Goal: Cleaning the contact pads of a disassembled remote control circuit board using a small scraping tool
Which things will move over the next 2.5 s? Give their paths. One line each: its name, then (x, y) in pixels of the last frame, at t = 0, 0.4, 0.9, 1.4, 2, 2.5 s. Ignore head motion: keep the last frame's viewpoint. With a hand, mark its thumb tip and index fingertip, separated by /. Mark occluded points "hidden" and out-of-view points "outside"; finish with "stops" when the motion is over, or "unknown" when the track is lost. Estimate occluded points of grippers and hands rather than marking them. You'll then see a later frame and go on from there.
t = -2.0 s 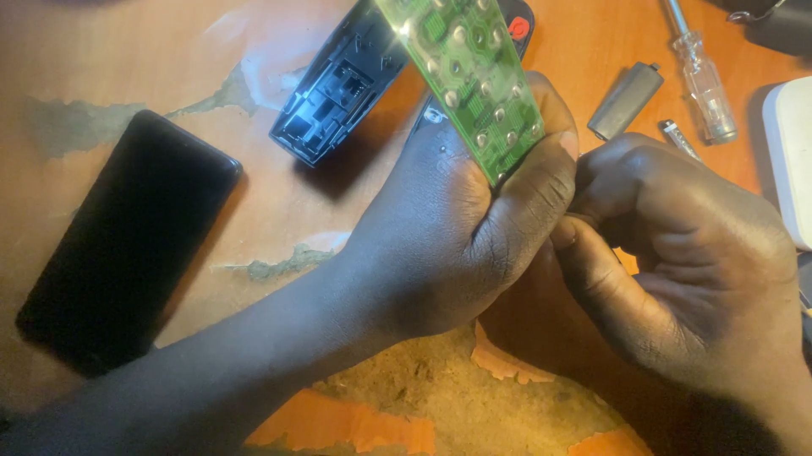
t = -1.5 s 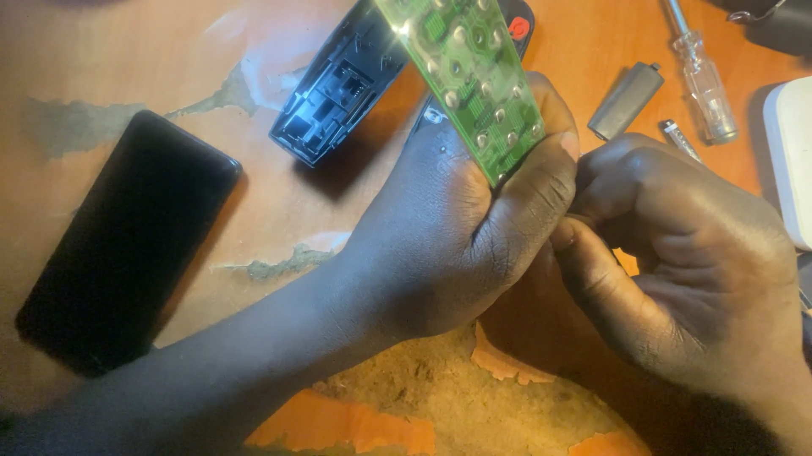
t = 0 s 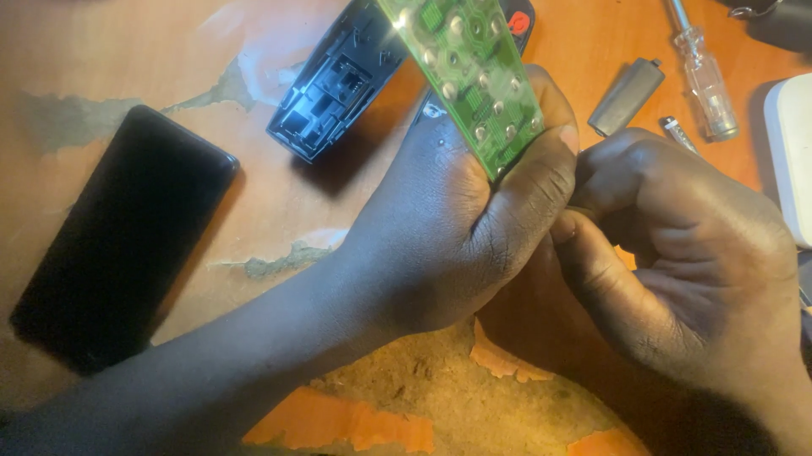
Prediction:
left hand: (565, 128)/(548, 175) (567, 129)/(539, 180) (550, 138)/(546, 172) (562, 127)/(551, 173) (566, 130)/(547, 178) (567, 133)/(550, 180)

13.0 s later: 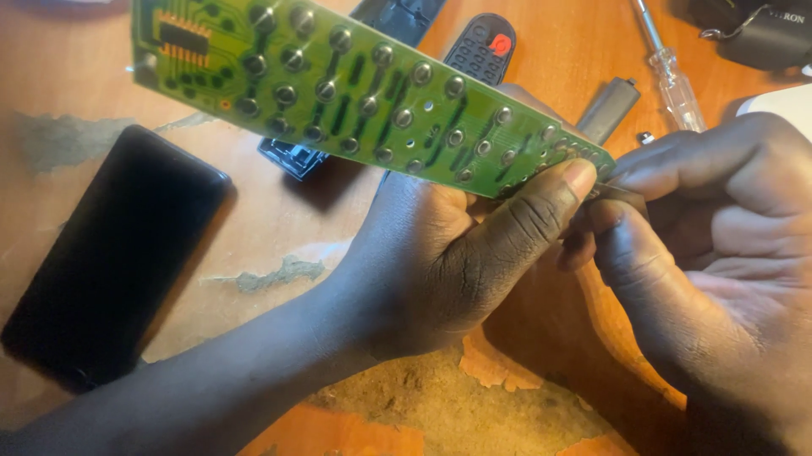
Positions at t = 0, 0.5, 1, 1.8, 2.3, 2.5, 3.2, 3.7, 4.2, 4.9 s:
green circuit board: (374, 104) (381, 111) (376, 111) (376, 111) (375, 109) (387, 110) (403, 109) (392, 99) (385, 90) (382, 80)
small flat metal scraping blade: hidden hidden (625, 197) (629, 196) (630, 196) (633, 199) (652, 200) (648, 238) (644, 236) (757, 235)
left hand: (586, 169)/(586, 239) (591, 172)/(572, 258) (595, 174)/(584, 259) (592, 169)/(580, 254) (593, 173)/(575, 263) (606, 173)/(588, 263) (602, 167)/(576, 264) (582, 165)/(591, 252) (595, 162)/(602, 271) (582, 164)/(557, 231)

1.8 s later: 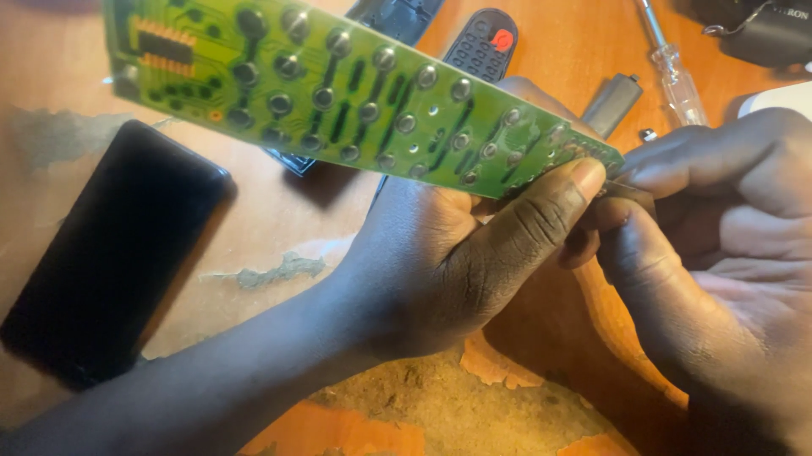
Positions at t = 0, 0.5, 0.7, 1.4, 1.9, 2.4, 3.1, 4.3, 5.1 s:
green circuit board: (372, 105) (370, 104) (383, 104) (398, 103) (388, 94) (381, 85) (378, 75) (383, 80) (384, 80)
small flat metal scraping blade: (627, 193) (628, 193) (631, 196) (651, 197) (646, 235) (642, 233) (755, 232) (698, 172) (628, 187)
left hand: (588, 163)/(577, 250) (589, 167)/(572, 259) (602, 167)/(584, 259) (598, 161)/(573, 260) (578, 160)/(588, 248) (591, 156)/(598, 267) (579, 159)/(554, 227) (585, 134)/(593, 176) (582, 119)/(605, 232)
right hand: (621, 211)/(657, 175) (626, 220)/(653, 185) (629, 220)/(654, 186) (632, 217)/(649, 187) (654, 203)/(652, 174) (670, 182)/(626, 165) (777, 146)/(761, 123) (666, 206)/(691, 148) (628, 215)/(660, 198)

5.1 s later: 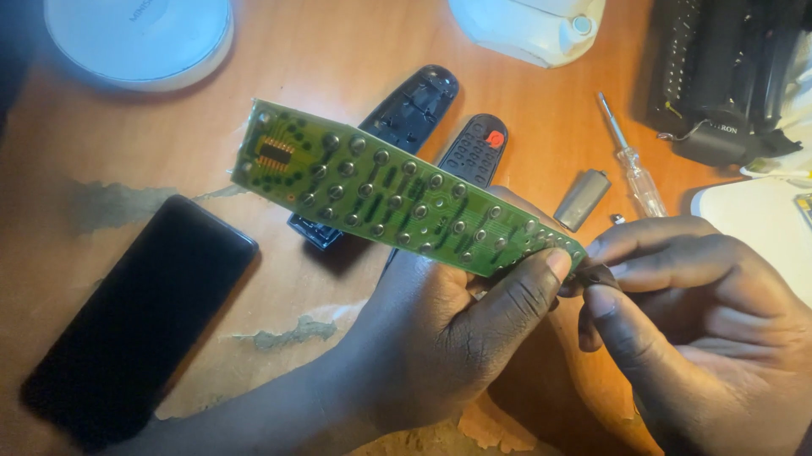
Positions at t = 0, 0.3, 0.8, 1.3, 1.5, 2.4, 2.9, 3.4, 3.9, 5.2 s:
small flat metal scraping blade: (598, 275) (592, 277) (589, 280) (588, 281) (588, 282) (586, 284) (584, 285) (585, 282) stops
left hand: (557, 247)/(579, 324) (561, 254)/(581, 326) (560, 260)/(561, 328) (556, 258)/(546, 326) (558, 257)/(540, 327) (555, 260)/(555, 315) (554, 260)/(553, 313) (556, 259)/(557, 315) (555, 261)/(561, 305) (555, 262)/(570, 295)
right hand: (599, 298)/(623, 286) (596, 301)/(616, 289) (584, 306)/(612, 280) (586, 307)/(610, 285) (588, 307)/(610, 288) (591, 313)/(614, 295) (590, 313)/(613, 295) (588, 309)/(615, 294) stops

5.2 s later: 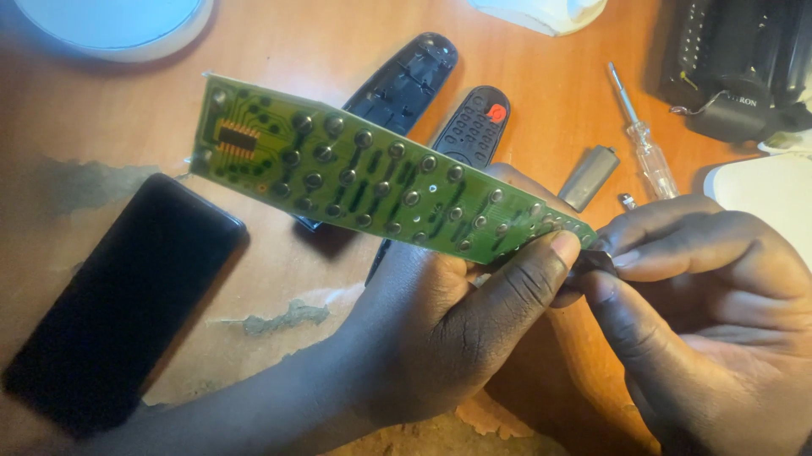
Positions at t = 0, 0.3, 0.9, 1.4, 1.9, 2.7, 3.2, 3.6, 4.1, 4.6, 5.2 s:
green circuit board: (393, 184) (393, 183) (397, 188) (407, 199) (427, 233) (562, 248) (558, 246) (549, 238) (538, 233) stops
small flat metal scraping blade: (596, 261) (595, 261) (640, 279) (707, 271) (698, 255) (672, 248) (655, 249) (602, 238) (571, 237) (562, 233) (562, 234)
left hand: (562, 240)/(578, 277) (559, 235)/(578, 283) (577, 239)/(596, 311) (599, 243)/(604, 330) (608, 265)/(607, 227) (573, 268)/(597, 264) (565, 259)/(592, 274) (556, 256)/(569, 280) (548, 251)/(548, 276) (542, 248)/(541, 274) (544, 247)/(539, 273)
right hand: (599, 289)/(632, 274) (599, 286)/(630, 275) (665, 259)/(672, 233) (626, 270)/(579, 251) (630, 258)/(612, 238) (595, 248)/(593, 225) (646, 236)/(650, 229) (589, 253)/(613, 233) (568, 250)/(596, 244) (561, 244)/(586, 243) (560, 244)/(584, 242)

